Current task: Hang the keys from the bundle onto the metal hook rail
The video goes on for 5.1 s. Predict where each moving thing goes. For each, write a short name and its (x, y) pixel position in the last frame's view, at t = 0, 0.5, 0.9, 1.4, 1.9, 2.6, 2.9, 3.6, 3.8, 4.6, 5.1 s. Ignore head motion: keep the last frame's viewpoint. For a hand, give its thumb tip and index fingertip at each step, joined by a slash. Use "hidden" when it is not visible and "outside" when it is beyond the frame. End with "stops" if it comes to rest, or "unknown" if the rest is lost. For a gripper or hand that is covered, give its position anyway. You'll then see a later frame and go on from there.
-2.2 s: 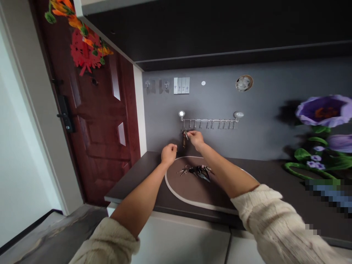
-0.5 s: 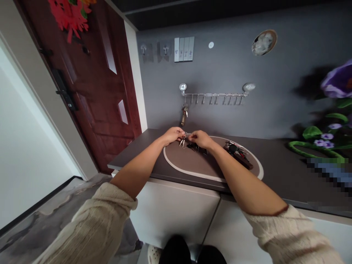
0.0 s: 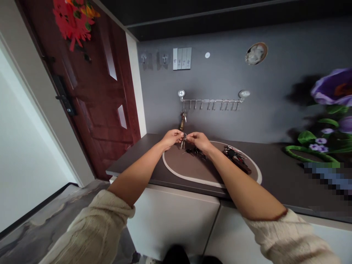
bunch of silver keys: (183, 142) (184, 139) (187, 137) (190, 120) (188, 115) stops
black-headed key on ring: hidden hidden hidden hidden hidden hidden hidden (195, 152) (194, 150) (190, 147) (191, 143)
left hand: (184, 134)/(183, 135) (185, 132)/(184, 134) (187, 132)/(186, 133) (184, 133)/(184, 134) (185, 134)/(185, 136) (183, 134)/(184, 136) (186, 140)/(187, 140) (194, 149)/(191, 149) (192, 149)/(191, 149) (190, 140)/(190, 139) (190, 137)/(190, 136)
right hand: (187, 138)/(186, 138) (187, 135)/(187, 137) (190, 133)/(190, 135) (194, 117)/(193, 118) (193, 109)/(192, 110) (193, 113)/(192, 114) unknown

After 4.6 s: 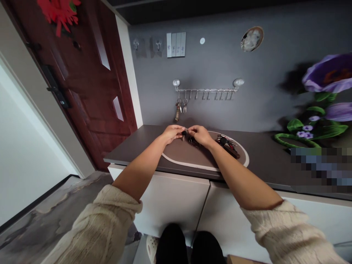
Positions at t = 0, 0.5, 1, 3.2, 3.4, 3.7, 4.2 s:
black-headed key on ring: (185, 136) (186, 132) (187, 131) hidden (190, 105) stops
left hand: (185, 129)/(185, 129) (185, 126)/(185, 125) (187, 127)/(187, 126) (187, 128)/(187, 131) (188, 131)/(188, 132) (188, 135)/(190, 134) (189, 136)/(192, 137)

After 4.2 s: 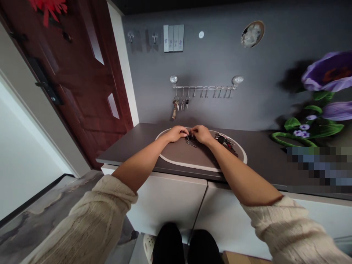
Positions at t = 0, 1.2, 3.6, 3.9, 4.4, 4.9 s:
black-headed keys on ring: (188, 138) (186, 131) (194, 102) stops
left hand: (187, 135)/(190, 136) (186, 124)/(186, 125) (187, 127)/(188, 128) (187, 127)/(187, 129) (189, 133)/(190, 133) (188, 140)/(190, 139)
right hand: (193, 132)/(190, 133) (188, 126)/(187, 127) (197, 97)/(194, 100) (198, 101)/(196, 102) (196, 113)/(195, 114) (193, 134)/(192, 135)

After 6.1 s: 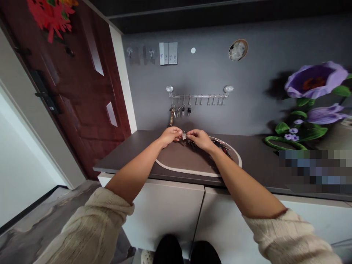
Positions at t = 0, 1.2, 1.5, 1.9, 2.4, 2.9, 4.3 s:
silver key on ring: (184, 136) (190, 132) (196, 120) (197, 109) stops
keys with pink loop strap: (200, 146) (200, 146) (200, 146) (200, 146) (200, 146) (200, 146) (193, 142)
left hand: (183, 132)/(182, 133) (186, 126)/(186, 129) (186, 123)/(187, 125) (187, 128)/(187, 132) (188, 128)/(188, 132) (187, 131)/(188, 132) (188, 138)/(189, 139)
right hand: (188, 136)/(186, 136) (192, 128)/(193, 130) (198, 117)/(198, 119) (200, 107)/(200, 105) (198, 108)/(198, 106) (198, 112)/(198, 110) (196, 137)/(194, 137)

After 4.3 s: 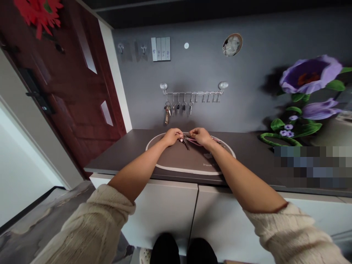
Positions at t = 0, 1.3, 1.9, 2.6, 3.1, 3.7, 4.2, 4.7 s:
keys with pink loop strap: (188, 140) (188, 137) (192, 129) (201, 115) (200, 114) stops
left hand: (183, 136)/(184, 137) (186, 125)/(184, 125) (186, 125)/(185, 126) (186, 129)/(187, 131) (186, 129)/(186, 131) (185, 130)/(186, 132) (189, 134)/(189, 136) (205, 145)/(208, 145)
right hand: (191, 135)/(189, 135) (187, 129)/(188, 130) (193, 122)/(193, 125) (203, 106)/(202, 107) unknown

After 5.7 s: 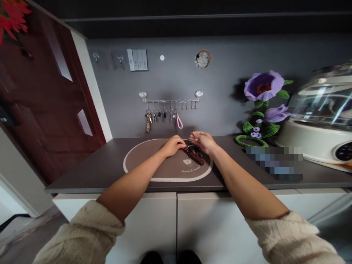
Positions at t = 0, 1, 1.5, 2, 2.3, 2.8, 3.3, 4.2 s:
key with red tag: (187, 147) (181, 142) (180, 139) (179, 141) (181, 139) (186, 131) (185, 114) (184, 117)
left hand: (186, 145)/(186, 147) (180, 132)/(178, 134) (179, 130)/(178, 131) (181, 132)/(181, 131) (180, 132)/(181, 131) (180, 131)/(180, 132) (178, 131)/(179, 132) (175, 132)/(176, 132)
right hand: (194, 134)/(193, 133) (190, 133)/(190, 133) (184, 132)/(183, 131) (182, 134)/(182, 134) (185, 132)/(184, 133) (188, 123)/(189, 126) (187, 107)/(186, 108) (185, 112)/(184, 112)

